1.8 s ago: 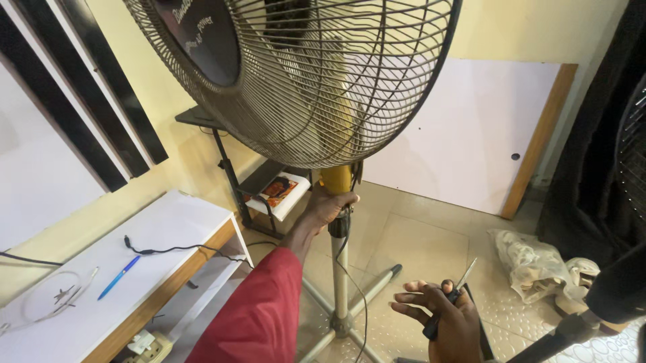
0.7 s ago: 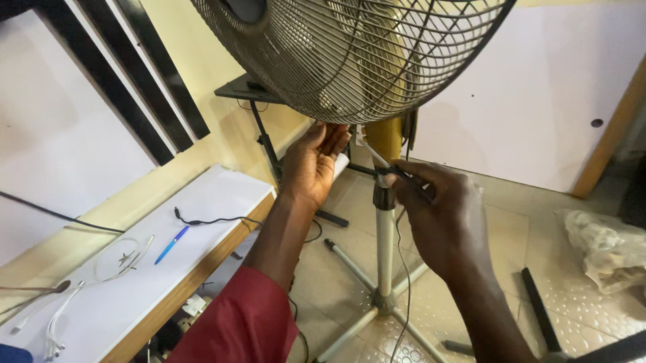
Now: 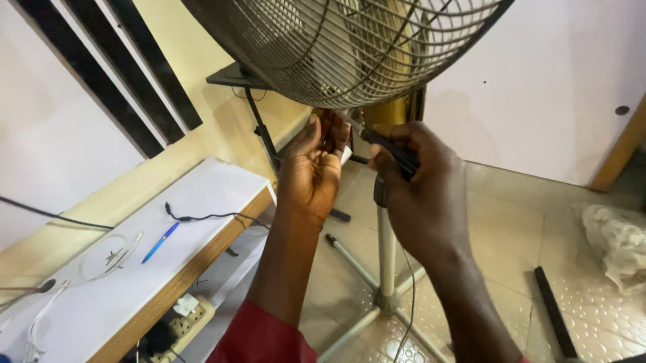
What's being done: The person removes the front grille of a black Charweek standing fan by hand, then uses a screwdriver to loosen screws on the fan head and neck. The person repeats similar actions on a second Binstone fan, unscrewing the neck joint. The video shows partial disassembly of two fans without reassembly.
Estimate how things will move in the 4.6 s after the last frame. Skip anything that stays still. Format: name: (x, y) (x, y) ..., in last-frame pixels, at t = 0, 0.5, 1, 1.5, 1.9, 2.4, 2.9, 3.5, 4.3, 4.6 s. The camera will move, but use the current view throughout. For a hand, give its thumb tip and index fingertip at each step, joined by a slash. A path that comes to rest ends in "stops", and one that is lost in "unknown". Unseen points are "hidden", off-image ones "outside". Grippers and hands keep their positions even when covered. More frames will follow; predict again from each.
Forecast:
Binatone standing fan with yellow neck: (386, 101) (384, 100) (384, 105) (362, 110) (381, 111) (388, 110) (381, 116) (387, 107) (385, 113) (386, 107)
black-handled screwdriver: (378, 141) (365, 145) (356, 144) (361, 125) (364, 127) (365, 142) (365, 138) (366, 146) (367, 145) (371, 140)
left hand: (311, 123)/(321, 112) (305, 105)/(319, 98) (313, 118)/(312, 106) (305, 113)/(316, 100) (326, 116)/(328, 105) (321, 118)/(329, 105) (319, 119)/(326, 110) (323, 120)/(327, 104) (330, 125)/(329, 109) (318, 117)/(327, 108)
right hand: (374, 152)/(379, 138) (364, 153)/(368, 140) (360, 142)/(361, 136) (347, 134)/(363, 125) (354, 130)/(367, 139) (358, 133)/(356, 150) (355, 132)/(361, 128) (365, 134)/(349, 153) (355, 148)/(361, 151) (365, 135)/(351, 155)

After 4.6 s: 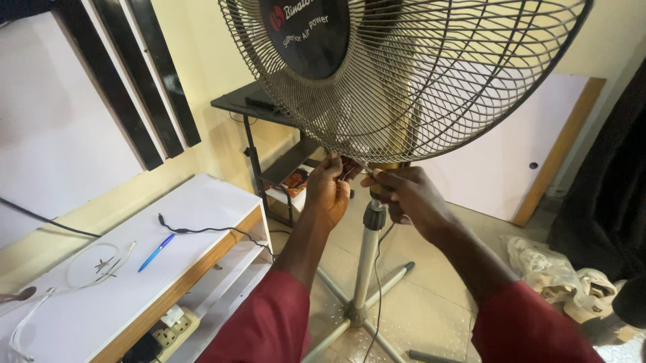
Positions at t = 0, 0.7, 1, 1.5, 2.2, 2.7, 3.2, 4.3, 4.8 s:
Binatone standing fan with yellow neck: (387, 154) (388, 155) (387, 156) (382, 156) (379, 167) (364, 164) (357, 158) (367, 168) (371, 165)
black-handled screwdriver: (382, 177) (380, 178) (379, 176) (374, 186) (384, 218) (397, 209) (383, 205) (370, 203) (370, 186)
left hand: (337, 156)/(345, 150) (338, 158)/(336, 147) (338, 160)/(336, 149) (335, 158)/(335, 148) (331, 169)/(338, 166) (336, 185)/(339, 170) (343, 190)/(333, 167) (315, 162)/(322, 151) (323, 163)/(329, 154)
right hand: (378, 174)/(366, 186) (380, 174)/(368, 179) (377, 170)/(365, 181) (370, 186)/(364, 195) (385, 229)/(377, 216) (395, 220)/(396, 204) (382, 220)/(385, 197) (369, 207)/(368, 200) (371, 194)/(368, 185)

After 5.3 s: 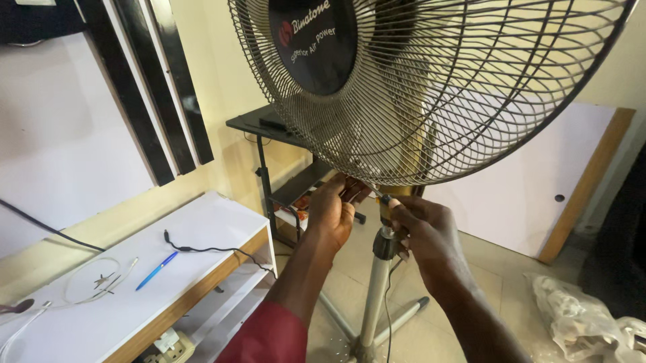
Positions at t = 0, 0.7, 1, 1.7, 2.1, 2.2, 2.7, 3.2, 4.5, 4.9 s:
left hand: (342, 172)/(353, 167) (343, 172)/(353, 168) (343, 173)/(354, 170) (346, 174)/(356, 172) (345, 174)/(356, 172) (345, 175)/(356, 172) (355, 186)/(350, 181) (357, 189)/(352, 179) (359, 189)/(355, 182) (360, 188)/(358, 181)
right hand: (393, 204)/(384, 211) (382, 204)/(381, 195) (392, 219)/(378, 186) (386, 207)/(386, 203) (389, 208)/(390, 192) (390, 206)/(397, 199) (391, 211)/(398, 203) (397, 209)/(397, 224) (395, 211)/(394, 201) (404, 201)/(398, 222)

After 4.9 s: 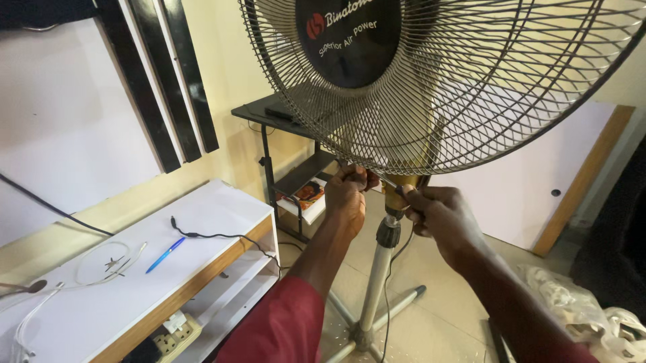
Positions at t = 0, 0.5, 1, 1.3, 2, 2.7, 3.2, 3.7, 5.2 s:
right hand: (408, 188)/(402, 209) (398, 193)/(399, 189) (396, 190)/(398, 197) (398, 187)/(396, 201) (399, 190)/(389, 207) (397, 196)/(395, 191) (401, 188)/(398, 207) (399, 193)/(408, 190) (409, 189)/(400, 206)

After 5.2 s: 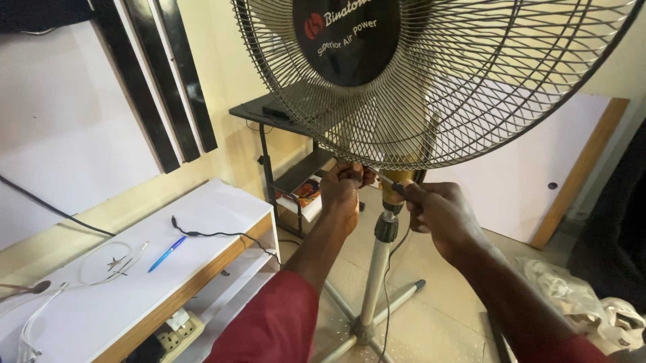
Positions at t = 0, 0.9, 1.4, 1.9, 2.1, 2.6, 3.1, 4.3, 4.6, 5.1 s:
black-handled screwdriver: (400, 189) (401, 188) (399, 190) (398, 190) (402, 196) (459, 207) (611, 213) (416, 211) (407, 197) (401, 192)
left hand: (361, 171)/(361, 165) (360, 176)/(361, 167) (360, 168)/(363, 166) (360, 167)/(362, 165) (359, 166)/(361, 161) (349, 162)/(356, 157) (301, 138)/(305, 136) (354, 182)/(357, 166) (355, 170)/(357, 162) (356, 169)/(358, 161)
right hand: (406, 185)/(397, 201) (397, 194)/(402, 185) (399, 188)/(397, 200) (396, 197)/(396, 195) (401, 202)/(397, 208) (446, 208)/(447, 228) (588, 208)/(556, 238) (415, 214)/(414, 226) (406, 194)/(400, 213) (405, 184)/(399, 205)

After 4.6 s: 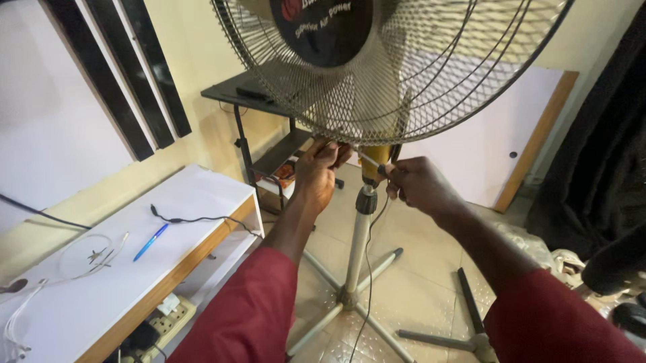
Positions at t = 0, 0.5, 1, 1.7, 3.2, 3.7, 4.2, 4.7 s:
black-handled screwdriver: (386, 169) (380, 164) (379, 159) (380, 156) (379, 153) (380, 160) (379, 160) (455, 186)
right hand: (385, 166)/(380, 184) (383, 157)/(379, 177) (381, 155)/(376, 165) (379, 157)/(382, 163) (376, 155)/(380, 158) (384, 162)/(378, 168) (380, 155)/(376, 170) (456, 181)/(444, 204)

